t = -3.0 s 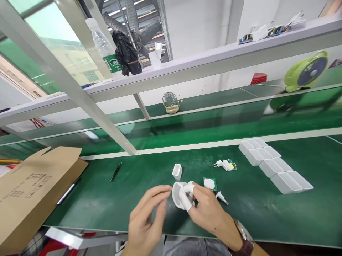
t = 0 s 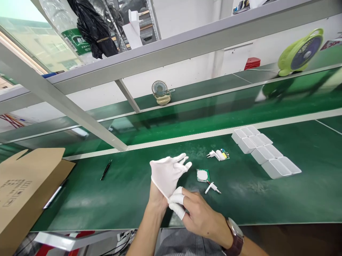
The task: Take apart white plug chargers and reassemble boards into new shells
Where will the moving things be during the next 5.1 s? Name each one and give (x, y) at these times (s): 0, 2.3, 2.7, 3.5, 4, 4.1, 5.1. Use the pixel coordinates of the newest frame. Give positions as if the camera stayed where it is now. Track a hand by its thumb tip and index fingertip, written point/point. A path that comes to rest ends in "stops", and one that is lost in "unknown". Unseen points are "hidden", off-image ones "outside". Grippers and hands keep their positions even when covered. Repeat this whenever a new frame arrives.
right hand: (176, 206)/(168, 206) (168, 217)/(165, 221) (171, 202)/(169, 204) (175, 194)/(166, 188) (160, 208)/(154, 207) (163, 195)/(161, 189) (160, 198)/(164, 199)

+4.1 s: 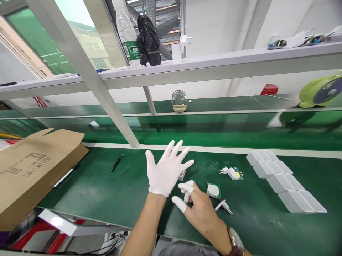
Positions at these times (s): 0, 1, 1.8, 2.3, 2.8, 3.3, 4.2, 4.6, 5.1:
left hand: (158, 151)/(179, 140) (172, 157)/(182, 148) (205, 201)/(197, 170) (199, 169)/(193, 150) (198, 160)/(195, 148) (202, 170)/(204, 160) (213, 190)/(214, 179) (205, 182)/(206, 174) (205, 184)/(207, 180)
right hand: (178, 197)/(176, 191) (176, 199)/(178, 201) (175, 214)/(175, 178) (191, 208)/(191, 177) (193, 205)/(189, 207) (207, 197)/(207, 186) (225, 190)/(218, 187) (223, 189)/(214, 187) (222, 189)/(214, 185)

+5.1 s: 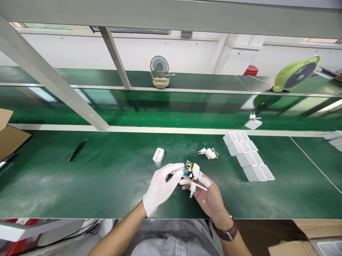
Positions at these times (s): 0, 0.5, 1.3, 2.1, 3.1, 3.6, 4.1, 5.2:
charger circuit board with white plug: (191, 173) (193, 172) (180, 172) (177, 174) (177, 174) (177, 174) (177, 174) (179, 180)
black tweezers: (77, 149) (77, 149) (77, 149) (77, 149) (77, 149) (77, 149) (76, 149) (196, 176)
left hand: (181, 172)/(184, 166) (186, 171)/(187, 168) (178, 175)/(181, 174) (189, 193)/(182, 195) (194, 191)/(182, 199) (156, 175)/(159, 178) (75, 153)/(76, 158) (174, 167)/(185, 162)
right hand: (197, 175)/(190, 171) (198, 174)/(191, 173) (218, 166)/(214, 159) (212, 155)/(189, 153) (218, 164)/(194, 155) (221, 172)/(204, 164) (224, 174)/(218, 168) (201, 183)/(194, 170)

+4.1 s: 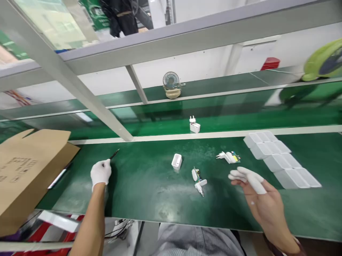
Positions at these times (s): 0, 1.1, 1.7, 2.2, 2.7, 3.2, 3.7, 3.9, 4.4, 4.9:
charger circuit board with white plug: (197, 176) (200, 182) (203, 186) (205, 189) (205, 190) (204, 195) (204, 200) (204, 201) (205, 200) (206, 204)
black tweezers: (113, 156) (216, 178) (209, 186) hidden hidden hidden hidden hidden hidden hidden
left hand: (112, 159)/(113, 163) (193, 169)/(204, 165) (214, 192)/(201, 168) (213, 190)/(208, 175) (211, 190)/(211, 179) (209, 192)/(213, 187) (224, 216)/(210, 184) (225, 218)/(211, 185) (220, 211)/(209, 183) (217, 212)/(209, 186)
right hand: (248, 176)/(241, 171) (222, 185)/(214, 172) (220, 195)/(209, 183) (221, 195)/(210, 185) (221, 198)/(209, 184) (220, 199)/(207, 189) (219, 203)/(215, 208) (221, 205)/(217, 212) (219, 207)/(205, 189) (218, 212)/(206, 191)

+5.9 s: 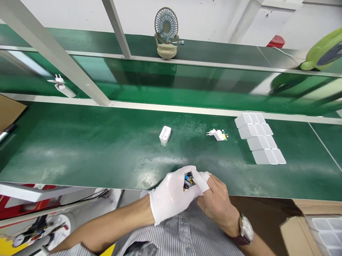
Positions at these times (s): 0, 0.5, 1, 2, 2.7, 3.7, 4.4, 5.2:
charger circuit board with white plug: (189, 180) (187, 182) (193, 165) (185, 158) (181, 159) (185, 155) (191, 160) (190, 159)
black tweezers: hidden hidden (202, 163) (110, 121) (69, 135) (69, 128) (73, 132) (65, 129)
left hand: (198, 185)/(198, 171) (196, 184)/(198, 178) (207, 175)/(191, 144) (96, 136)/(97, 135) (75, 136)/(67, 133) (162, 148)/(161, 121) (75, 142)/(77, 138) (66, 134)/(68, 139)
right hand: (203, 187)/(193, 169) (196, 186)/(189, 170) (210, 174)/(202, 159) (200, 171)/(199, 160) (178, 172)/(185, 163) (191, 161)/(191, 148) (194, 169)/(195, 156) (192, 167)/(194, 154)

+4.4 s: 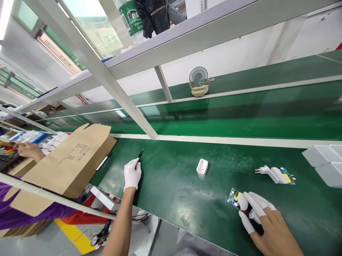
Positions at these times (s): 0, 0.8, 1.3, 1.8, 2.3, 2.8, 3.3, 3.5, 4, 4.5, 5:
charger circuit board with white plug: (238, 201) (238, 198) (237, 198) (239, 195) (245, 192) (246, 191) (247, 191) (245, 192) (245, 194) (223, 194) (222, 192)
white charger shell: (202, 167) (202, 167) (202, 167) (213, 158) (250, 150) (243, 152) stops
white charger shell: (332, 176) (332, 176) (332, 176) (332, 176) (332, 176) outside (223, 157) (210, 169) (217, 180) (218, 191) (219, 192)
left hand: (139, 163)/(140, 160) (135, 157)/(135, 160) (136, 153)/(136, 156) (218, 168)/(221, 151) (272, 153)/(272, 131) outside (226, 165)/(223, 163) (211, 177)/(209, 177) (221, 187)/(225, 173) (216, 197)/(225, 179) (218, 196)/(226, 180)
right hand: (245, 215)/(245, 196) (243, 210)/(243, 193) (243, 211)/(244, 193) (246, 205)/(243, 188) (246, 202)/(245, 187) (242, 202)/(244, 190) (249, 203)/(248, 192) (249, 205)/(246, 192) (255, 209)/(257, 187) (237, 210)/(234, 189) (235, 207)/(230, 186)

